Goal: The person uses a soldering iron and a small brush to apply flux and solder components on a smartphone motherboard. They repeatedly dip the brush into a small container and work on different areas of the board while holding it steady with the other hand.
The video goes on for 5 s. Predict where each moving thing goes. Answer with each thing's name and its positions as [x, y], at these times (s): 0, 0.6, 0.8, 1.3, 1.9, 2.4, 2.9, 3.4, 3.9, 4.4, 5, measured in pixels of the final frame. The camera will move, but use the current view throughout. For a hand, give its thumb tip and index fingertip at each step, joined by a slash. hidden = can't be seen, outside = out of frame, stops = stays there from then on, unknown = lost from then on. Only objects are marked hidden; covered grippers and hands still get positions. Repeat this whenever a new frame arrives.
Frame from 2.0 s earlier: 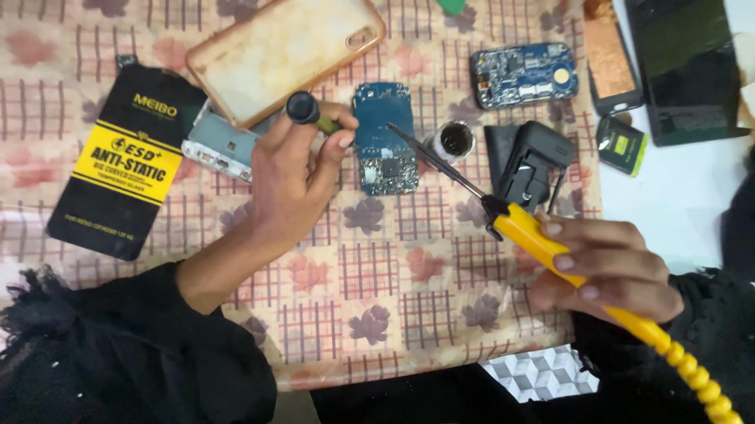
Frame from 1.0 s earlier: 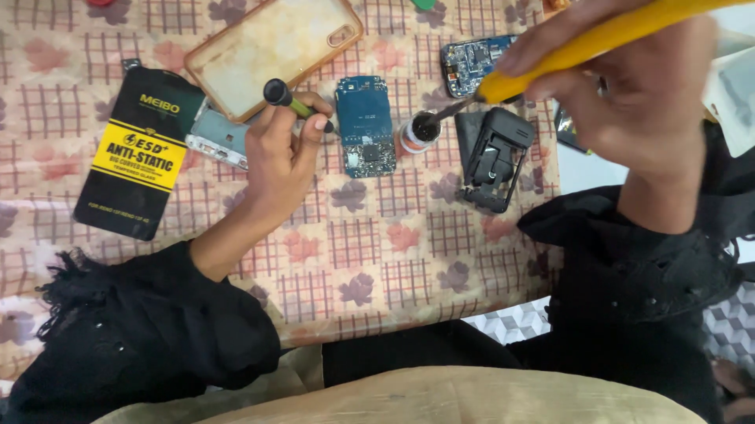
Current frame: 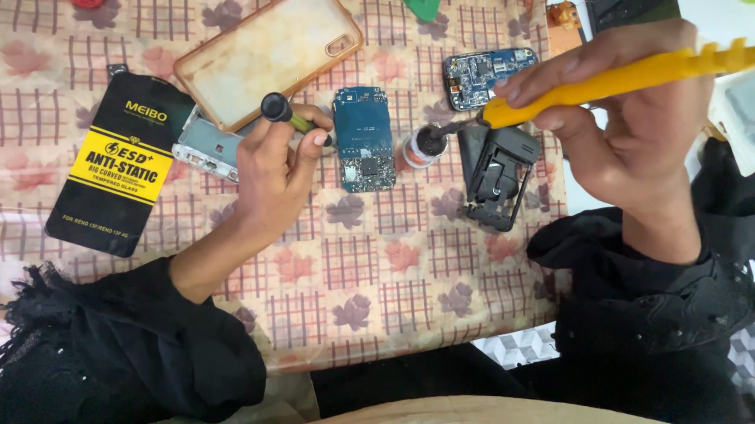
yellow soldering iron: [560, 97] [530, 141] [524, 138] [512, 142] [502, 142] [497, 146] [506, 167] [494, 153] [499, 138] [496, 139] [514, 121]
left hand: [320, 129]/[317, 126] [323, 127]/[319, 120] [324, 127]/[321, 117] [327, 127]/[322, 115] [326, 125]/[323, 112] [327, 124]/[324, 111] [326, 120]/[321, 116] [327, 121]/[321, 117] [327, 121]/[322, 118] [327, 120]/[320, 120] [328, 122]/[321, 113]
right hand: [548, 94]/[584, 64] [556, 147]/[573, 111] [548, 152]/[569, 111] [538, 156]/[543, 122] [518, 154]/[537, 114] [516, 167]/[511, 137] [513, 169]/[512, 168] [502, 163]/[498, 143] [502, 153]/[498, 123] [486, 163]/[500, 109] [529, 150]/[538, 89]

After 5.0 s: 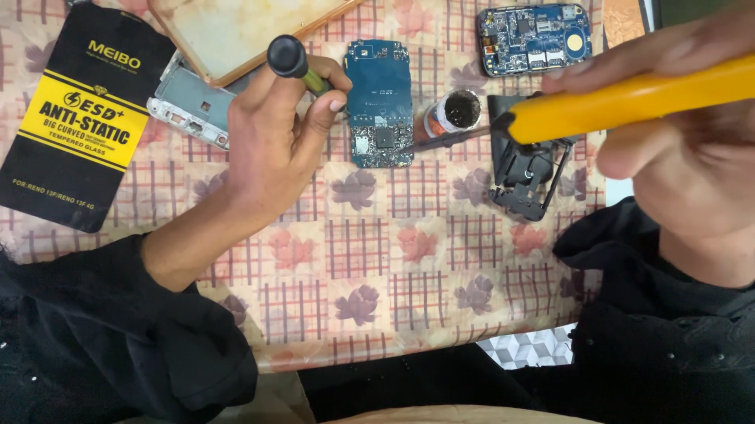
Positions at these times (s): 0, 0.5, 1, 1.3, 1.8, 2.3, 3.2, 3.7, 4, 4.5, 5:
yellow soldering iron: [596, 108] [578, 120] [575, 124] [576, 126] [572, 138] [589, 136] [574, 137] [574, 154] [577, 127] [614, 125] [602, 135]
right hand: [611, 149]/[642, 66] [578, 170]/[620, 79] [570, 172]/[614, 85] [569, 171]/[612, 88] [564, 177]/[598, 105] [586, 172]/[626, 100] [579, 184]/[613, 104] [583, 176]/[583, 148] [567, 163]/[598, 87] [642, 153]/[636, 103] [617, 160]/[624, 99]

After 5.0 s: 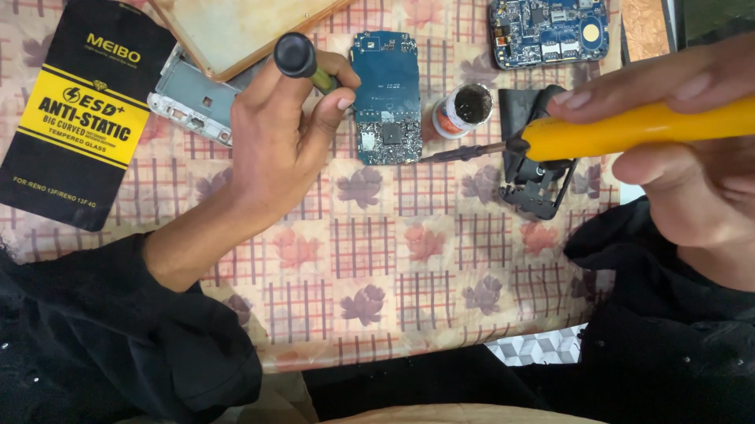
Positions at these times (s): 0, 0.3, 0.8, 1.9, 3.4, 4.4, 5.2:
yellow soldering iron: [613, 132] [609, 133] [607, 136] [600, 145] [593, 155] [593, 155] [576, 163]
right hand: [628, 158]/[638, 95] [624, 163]/[633, 101] [612, 163]/[633, 105] [598, 172]/[633, 117] [604, 185]/[630, 127] [616, 184]/[607, 135] [593, 189]/[599, 140]

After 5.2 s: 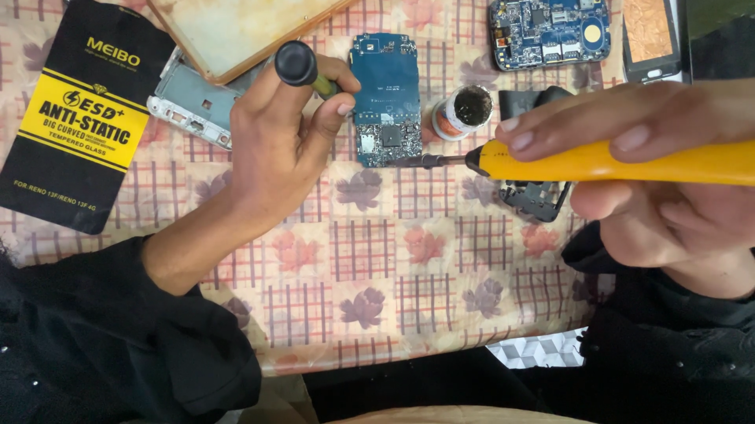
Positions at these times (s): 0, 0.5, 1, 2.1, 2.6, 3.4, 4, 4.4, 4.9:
yellow soldering iron: [574, 164] [573, 175] [572, 177] [563, 178] [571, 154] [574, 142] [603, 122] [595, 124] [602, 120]
right hand: [592, 190]/[597, 141] [589, 214]/[590, 168] [577, 225]/[585, 165] [564, 176]/[576, 159] [560, 190]/[607, 113] [549, 174]/[611, 94] [618, 182]/[683, 76] [592, 173]/[655, 77] [587, 166]/[660, 76]

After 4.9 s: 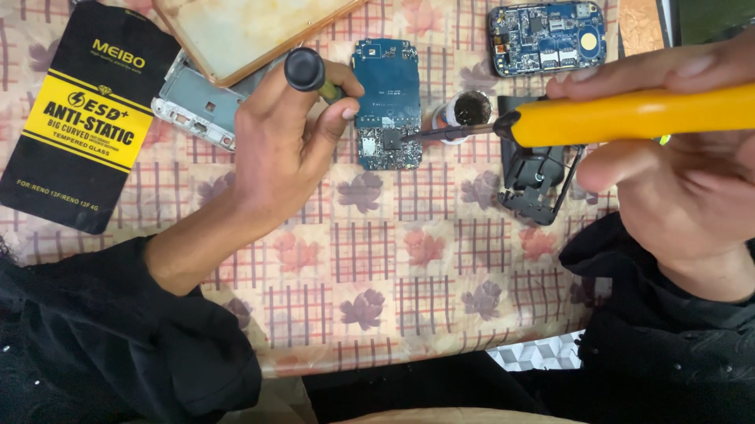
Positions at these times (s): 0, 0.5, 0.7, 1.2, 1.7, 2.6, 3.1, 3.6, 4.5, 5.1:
yellow soldering iron: [599, 119] [604, 118] [611, 126] [653, 107] [745, 102] [664, 108] [633, 62] [645, 69] [635, 77] [626, 76]
green and black screwdriver: [327, 90] [325, 90] [325, 89] [327, 88] [299, 73] [293, 62] [299, 67] [311, 78] [340, 103] [330, 99]
teal phone motherboard: [388, 104] [388, 104] [388, 104] [388, 104] [388, 104] [388, 104] [388, 104] [388, 104] [395, 121] [393, 113]
left hand: [357, 95]/[349, 68] [355, 96]/[347, 76] [354, 95]/[346, 75] [357, 94]/[341, 81] [302, 113]/[268, 81] [315, 76]/[314, 56] [328, 76]/[320, 53] [332, 78]/[327, 73] [335, 103]/[356, 94] [324, 107]/[345, 91]
right hand: [585, 165]/[656, 76] [587, 142]/[659, 72] [606, 148]/[658, 86] [649, 142]/[708, 87] outside [648, 105]/[753, 96] [612, 61]/[686, 48] [633, 80]/[719, 60] [624, 80]/[711, 59] [604, 91]/[693, 55]

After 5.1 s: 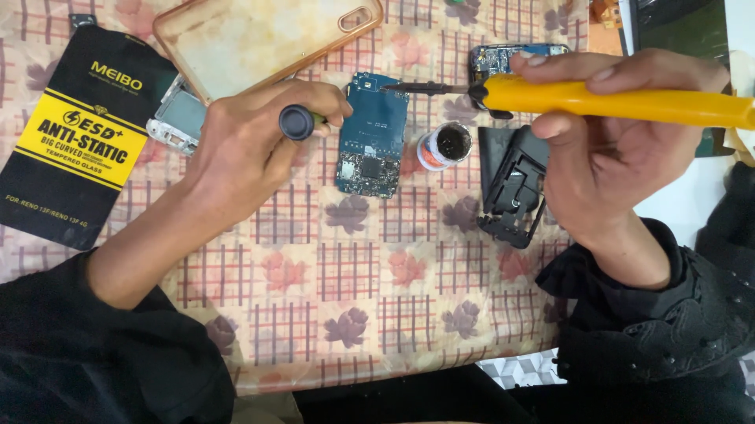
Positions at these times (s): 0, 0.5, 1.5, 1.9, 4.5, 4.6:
yellow soldering iron: [560, 98] [560, 97] [544, 129] [536, 151] [461, 191] [459, 192]
green and black screwdriver: [315, 120] [320, 126] [251, 74] [269, 102] hidden hidden
left hand: [309, 128]/[328, 113] [314, 115]/[332, 112] [261, 89]/[231, 75] [281, 96]/[262, 59] [495, 236]/[509, 192] [498, 238]/[513, 195]
right hand: [545, 110]/[608, 81] [542, 111]/[605, 80] [494, 124]/[560, 107] [470, 159]/[535, 124] unknown

